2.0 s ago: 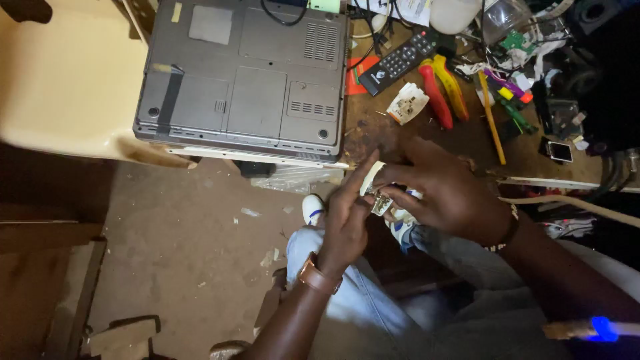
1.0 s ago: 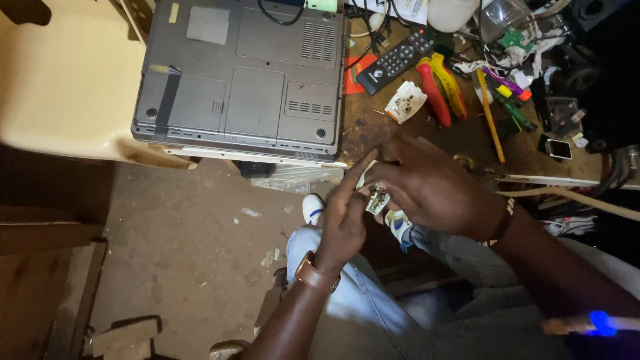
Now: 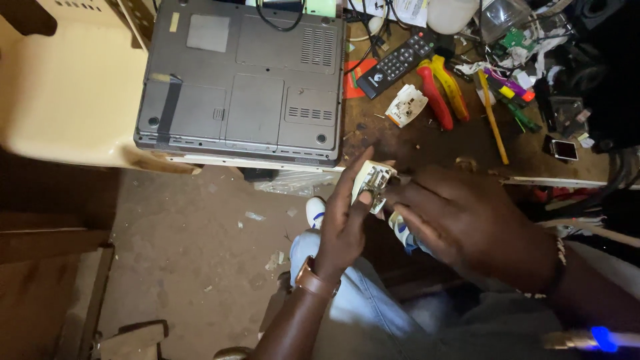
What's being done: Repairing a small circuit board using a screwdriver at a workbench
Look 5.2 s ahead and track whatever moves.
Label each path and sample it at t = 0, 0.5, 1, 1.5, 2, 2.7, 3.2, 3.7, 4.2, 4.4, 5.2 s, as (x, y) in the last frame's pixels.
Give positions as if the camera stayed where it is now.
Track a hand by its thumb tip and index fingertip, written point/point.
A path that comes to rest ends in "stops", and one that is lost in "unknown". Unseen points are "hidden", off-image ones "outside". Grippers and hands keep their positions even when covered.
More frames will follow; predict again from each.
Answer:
white plug housing with circuit board: (373, 186) (371, 185) (365, 180) (367, 181) (365, 183) (353, 179) (355, 180) (354, 182) (348, 180) (354, 185) (355, 185)
left hand: (366, 193)/(371, 148) (363, 192)/(366, 149) (359, 187)/(353, 141) (365, 189)/(355, 145) (359, 194)/(353, 149) (350, 191)/(339, 145) (346, 189)/(346, 143) (341, 186)/(348, 143) (334, 184)/(346, 148) (339, 183)/(360, 146) (341, 183)/(364, 148)
right hand: (399, 211)/(383, 191) (391, 212)/(377, 191) (387, 216)/(384, 195) (387, 209)/(388, 199) (381, 212)/(372, 170) (373, 206)/(366, 185) (373, 208)/(369, 175) (374, 211)/(384, 205) (378, 201)/(363, 169) (371, 198)/(367, 176) (368, 189)/(365, 174)

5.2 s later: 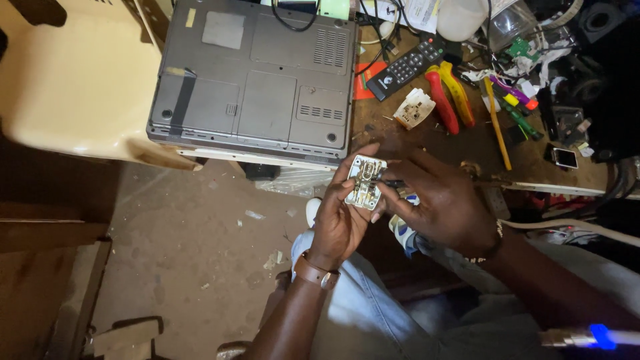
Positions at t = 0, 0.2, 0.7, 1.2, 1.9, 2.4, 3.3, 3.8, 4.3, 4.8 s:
left hand: (353, 179)/(376, 147) (355, 179)/(374, 150) (355, 185)/(378, 150) (361, 184)/(383, 152) (385, 185)/(367, 137) (377, 200)/(375, 141) (381, 187)/(371, 142) (377, 186)/(371, 148) (375, 186)/(367, 145) (371, 186)/(364, 146)
right hand: (379, 186)/(377, 171) (380, 186)/(374, 165) (385, 193)/(375, 166) (383, 195)/(381, 172) (407, 169)/(395, 127) (384, 188)/(381, 187) (400, 203)/(388, 192) (400, 202)/(382, 184) (390, 205)/(387, 192) (380, 202)/(385, 193)

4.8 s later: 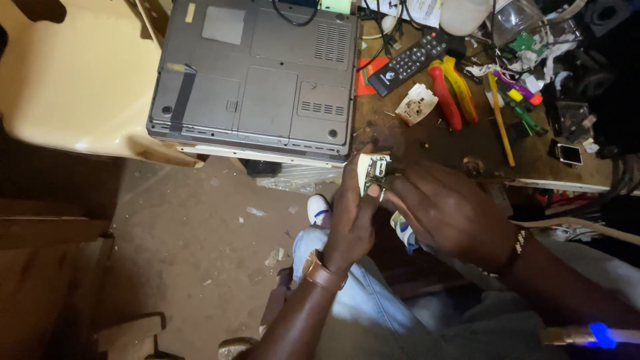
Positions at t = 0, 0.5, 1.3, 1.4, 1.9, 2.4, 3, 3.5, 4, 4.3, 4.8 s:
left hand: (375, 185)/(367, 144) (369, 182)/(369, 142) (368, 180)/(370, 144) (368, 181)/(372, 145) (365, 179)/(367, 143) (369, 181)/(368, 144) (368, 179)/(367, 143) (368, 182)/(369, 138) (364, 181)/(366, 135) (352, 177)/(368, 142) (353, 180)/(370, 147)
right hand: (383, 201)/(389, 192) (388, 207)/(389, 192) (384, 201)/(397, 197) (385, 201)/(392, 191) (390, 204)/(382, 182) (386, 199)/(383, 186) (396, 202)/(374, 183) (391, 201)/(376, 174) (404, 200)/(389, 184) (391, 201)/(370, 177) (380, 182)/(376, 179)

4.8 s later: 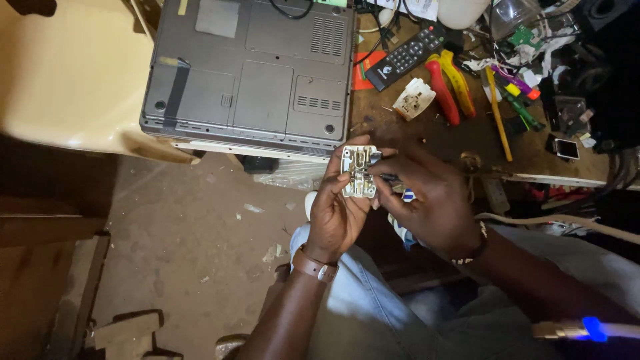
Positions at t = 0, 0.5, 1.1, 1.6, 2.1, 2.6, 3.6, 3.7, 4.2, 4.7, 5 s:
left hand: (348, 175)/(366, 141) (349, 175)/(366, 140) (349, 174)/(366, 141) (354, 177)/(367, 140) (359, 173)/(373, 142) (362, 178)/(380, 144) (360, 179)/(376, 137) (359, 179)/(375, 137) (364, 182)/(375, 136) (362, 175)/(359, 132) (365, 175)/(364, 129)
right hand: (375, 177)/(371, 174) (376, 180)/(371, 174) (378, 181)/(371, 176) (388, 188)/(374, 176) (385, 194)/(375, 181) (391, 195)/(377, 183) (390, 195)/(388, 182) (387, 196)/(381, 181) (382, 198)/(379, 185) (389, 194)/(383, 168) (385, 190)/(380, 164)

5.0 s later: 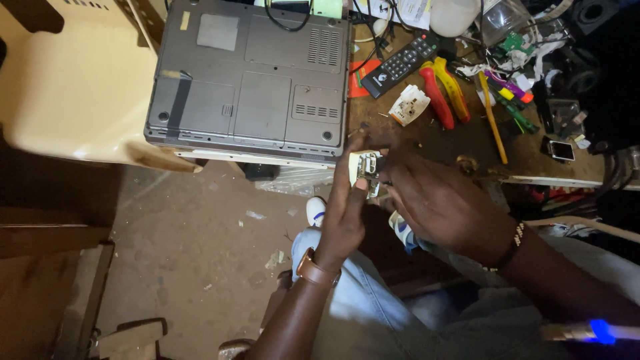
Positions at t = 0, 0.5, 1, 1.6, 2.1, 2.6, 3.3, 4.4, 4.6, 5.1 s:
white plug housing with circuit board: (365, 174) (360, 171) (356, 169) (357, 169) (355, 169) (361, 170) (369, 180) (378, 181) (374, 184) (378, 181)
small black screwdriver: (384, 182) hidden hidden (389, 182) (384, 182) (400, 176) (425, 166) hidden hidden (403, 181)
left hand: (361, 180)/(360, 136) (356, 183)/(352, 142) (357, 182)/(351, 139) (360, 180)/(351, 137) (358, 178)/(349, 134) (360, 178)/(352, 135) (361, 181)/(368, 140) (373, 181)/(379, 135) (363, 187)/(372, 145) (372, 177)/(387, 150)
right hand: (382, 194)/(377, 169) (381, 206)/(383, 185) (381, 200)/(380, 183) (378, 191)/(369, 160) (369, 188)/(369, 149) (377, 194)/(383, 173) (416, 171)/(400, 138) (381, 181)/(372, 170) (387, 179)/(377, 154) (406, 190)/(393, 178)

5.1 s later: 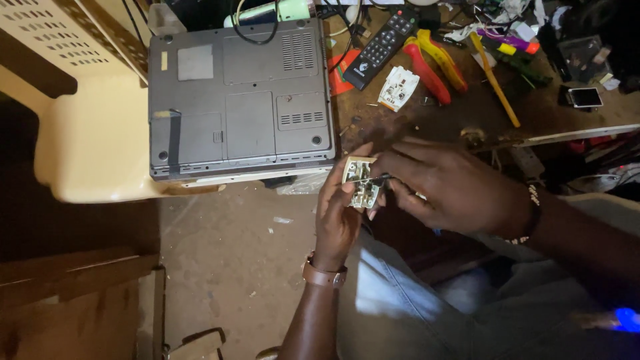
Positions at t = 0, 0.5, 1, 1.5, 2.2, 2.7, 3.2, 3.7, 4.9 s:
white plug housing with circuit board: (362, 182) (376, 190) (375, 194) (378, 196) (383, 200) (383, 198) (383, 195) (355, 174) (349, 171)
small black screwdriver: (384, 179) (395, 175) (406, 171) (404, 170) (409, 173) (407, 171) (406, 171) (372, 165) hidden
left hand: (352, 181)/(368, 147) (372, 194)/(376, 143) (391, 194)/(397, 170) (392, 197)/(398, 169) (394, 201)/(398, 169) (393, 201)/(393, 164) (388, 202)/(387, 170) (345, 178)/(350, 142) (341, 178)/(347, 150)
right hand: (389, 187)/(373, 178) (387, 169)/(368, 162) (386, 184)/(390, 173) (389, 183)/(394, 179) (393, 185)/(392, 182) (393, 183)/(391, 179) (390, 181)/(382, 175) (399, 176)/(359, 152) (378, 195)/(359, 180)

